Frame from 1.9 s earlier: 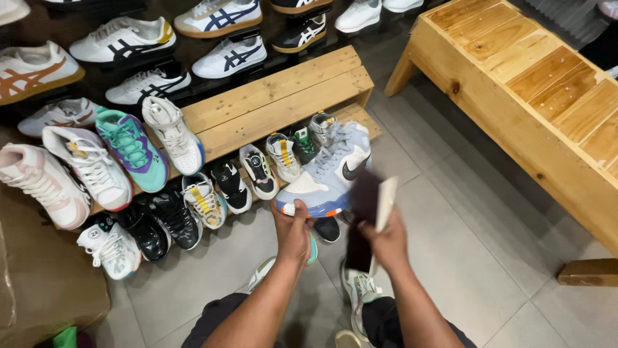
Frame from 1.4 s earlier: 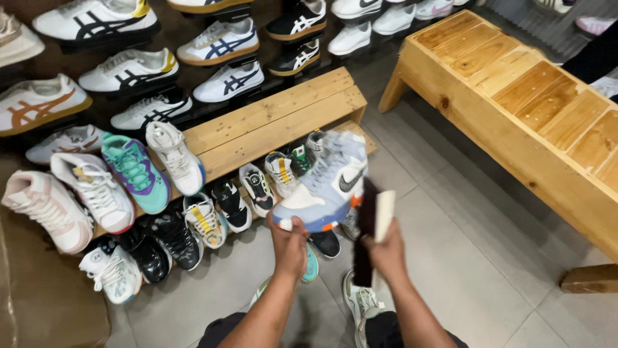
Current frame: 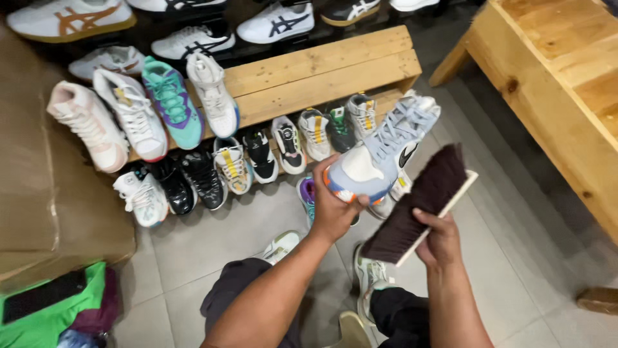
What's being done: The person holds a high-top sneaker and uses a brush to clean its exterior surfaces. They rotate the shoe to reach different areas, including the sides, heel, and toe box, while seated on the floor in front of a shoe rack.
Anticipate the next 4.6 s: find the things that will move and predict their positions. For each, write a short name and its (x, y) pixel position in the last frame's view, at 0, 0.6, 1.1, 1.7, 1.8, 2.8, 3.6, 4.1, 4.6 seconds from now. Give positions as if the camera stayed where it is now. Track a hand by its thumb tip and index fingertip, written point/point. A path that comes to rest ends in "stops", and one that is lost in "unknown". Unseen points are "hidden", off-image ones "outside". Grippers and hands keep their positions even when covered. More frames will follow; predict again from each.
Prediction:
light blue and white high-top sneaker: (382, 155) (392, 207) (379, 222) (343, 177) (336, 169) (336, 157) (350, 163) (363, 167) (369, 175)
dark-bristled brush with cream back: (423, 206) (424, 233) (407, 242) (379, 219) (362, 240) (365, 251) (379, 224) (401, 220) (418, 221)
left hand: (371, 204)/(335, 162) (365, 200)/(353, 184) (372, 222)/(371, 179) (344, 175)/(308, 144) (337, 174)/(296, 141) (365, 200)/(291, 162) (384, 213)/(310, 159) (314, 192)/(321, 140) (347, 209)/(336, 149)
right hand: (413, 221)/(421, 193) (414, 253)/(419, 222) (404, 256)/(400, 228) (382, 252)/(386, 228) (373, 270)/(369, 248) (353, 249)/(362, 216) (376, 237)/(378, 212) (397, 232)/(399, 209) (416, 232)/(423, 209)

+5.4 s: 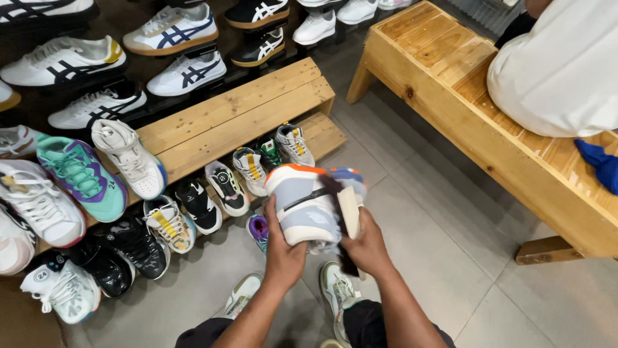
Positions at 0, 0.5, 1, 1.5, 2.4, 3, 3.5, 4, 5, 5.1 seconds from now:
light blue and white high-top sneaker: (309, 205) (299, 193) (310, 195) (309, 195) (300, 194) (301, 196) (300, 195) (306, 193) (301, 197) (301, 194)
dark-bristled brush with cream back: (346, 218) (372, 212) (377, 212) (341, 230) (370, 211) (331, 229) (358, 216) (374, 209) (353, 216) (381, 208)
left hand: (305, 242)/(273, 196) (284, 232)/(248, 195) (297, 235)/(258, 193) (299, 236)/(269, 195) (285, 232)/(248, 196) (293, 235)/(262, 196) (284, 234)/(251, 196) (288, 232)/(251, 197) (282, 230)/(248, 202) (283, 232)/(247, 201)
right hand: (343, 242)/(350, 226) (365, 226)/(379, 211) (370, 226)/(385, 209) (334, 255)/(338, 227) (361, 226)/(373, 212) (327, 252)/(333, 223) (352, 231)/(363, 215) (363, 224)/(377, 210) (350, 239)/(359, 220) (375, 223)/(387, 211)

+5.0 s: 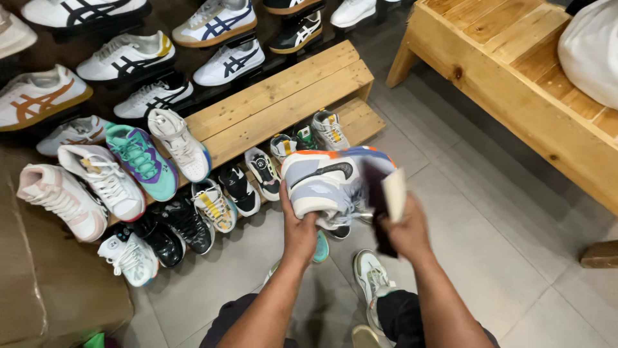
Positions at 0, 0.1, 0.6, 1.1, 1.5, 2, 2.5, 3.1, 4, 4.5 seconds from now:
dark-bristled brush with cream back: (385, 205) (416, 197) (383, 208) (374, 215) (375, 214) (408, 199) (376, 201) (401, 197) (412, 197) (363, 213)
left hand: (313, 216)/(281, 188) (314, 217)/(280, 187) (335, 225)/(302, 184) (328, 221)/(298, 181) (323, 221)/(292, 183) (320, 220)/(286, 182) (322, 216)/(287, 189) (312, 214)/(293, 200) (318, 213)/(287, 201) (324, 216)/(287, 199)
right hand: (382, 227)/(392, 209) (409, 212)/(423, 200) (379, 231)/(389, 208) (370, 235)/(377, 207) (367, 232)/(376, 210) (400, 213)/(417, 202) (372, 230)/(386, 210) (392, 215)/(409, 203) (396, 216)/(411, 202) (360, 237)/(371, 214)

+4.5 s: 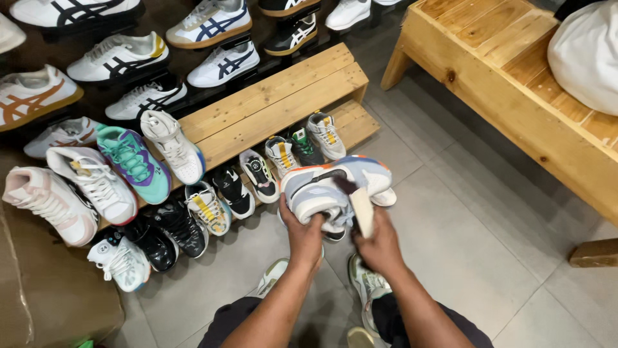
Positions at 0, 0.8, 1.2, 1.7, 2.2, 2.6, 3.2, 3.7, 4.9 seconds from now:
dark-bristled brush with cream back: (358, 215) (362, 220) (361, 223) (372, 211) (394, 203) (393, 204) (364, 221) (373, 214) (380, 209)
left hand: (319, 218)/(281, 201) (319, 222)/(280, 198) (319, 222)/(280, 195) (314, 219)/(276, 199) (314, 220)/(275, 198) (319, 220)/(278, 196) (325, 224)/(287, 187) stops
right hand: (355, 238)/(366, 215) (357, 237)/(365, 213) (358, 241)/(365, 213) (365, 229)/(378, 211) (389, 221)/(404, 207) (384, 224)/(396, 207) (359, 239)/(365, 214) (370, 232)/(380, 207) (375, 225)/(383, 205)

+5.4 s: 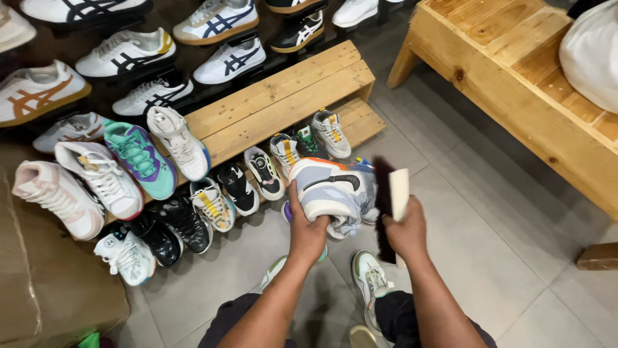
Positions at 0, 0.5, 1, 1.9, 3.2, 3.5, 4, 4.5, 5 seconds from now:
dark-bristled brush with cream back: (391, 210) (371, 224) (368, 225) (388, 208) (384, 213) (387, 207) (380, 217) (363, 234) (366, 220)
left hand: (326, 220)/(293, 185) (328, 222)/(296, 185) (321, 219)/(288, 190) (320, 217)/(286, 189) (318, 215)/(283, 191) stops
right hand: (384, 225)/(396, 206) (367, 241)/(372, 213) (360, 243)/(364, 211) (381, 225)/(393, 209) (376, 228)/(388, 208) (383, 224)/(396, 208) (372, 234)/(385, 211) (356, 246)/(360, 214) (363, 235)/(368, 210)

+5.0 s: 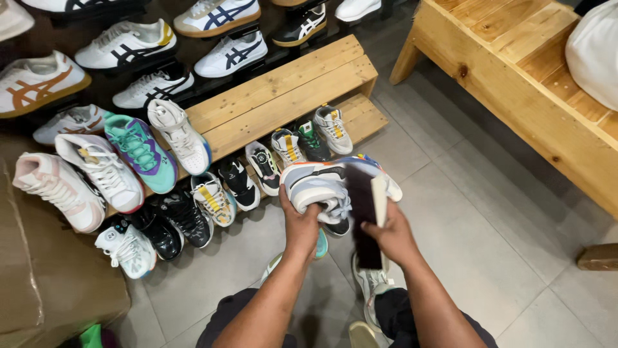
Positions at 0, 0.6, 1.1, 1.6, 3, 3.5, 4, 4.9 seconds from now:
dark-bristled brush with cream back: (367, 217) (378, 218) (360, 228) (365, 217) (369, 229) (367, 228) (379, 214) (374, 222)
right hand: (364, 232)/(369, 207) (368, 232)/(380, 210) (353, 241)/(359, 211) (361, 232)/(371, 208) (361, 241)/(367, 213) (357, 241)/(361, 215) (370, 223)/(382, 205) (366, 234)/(376, 212)

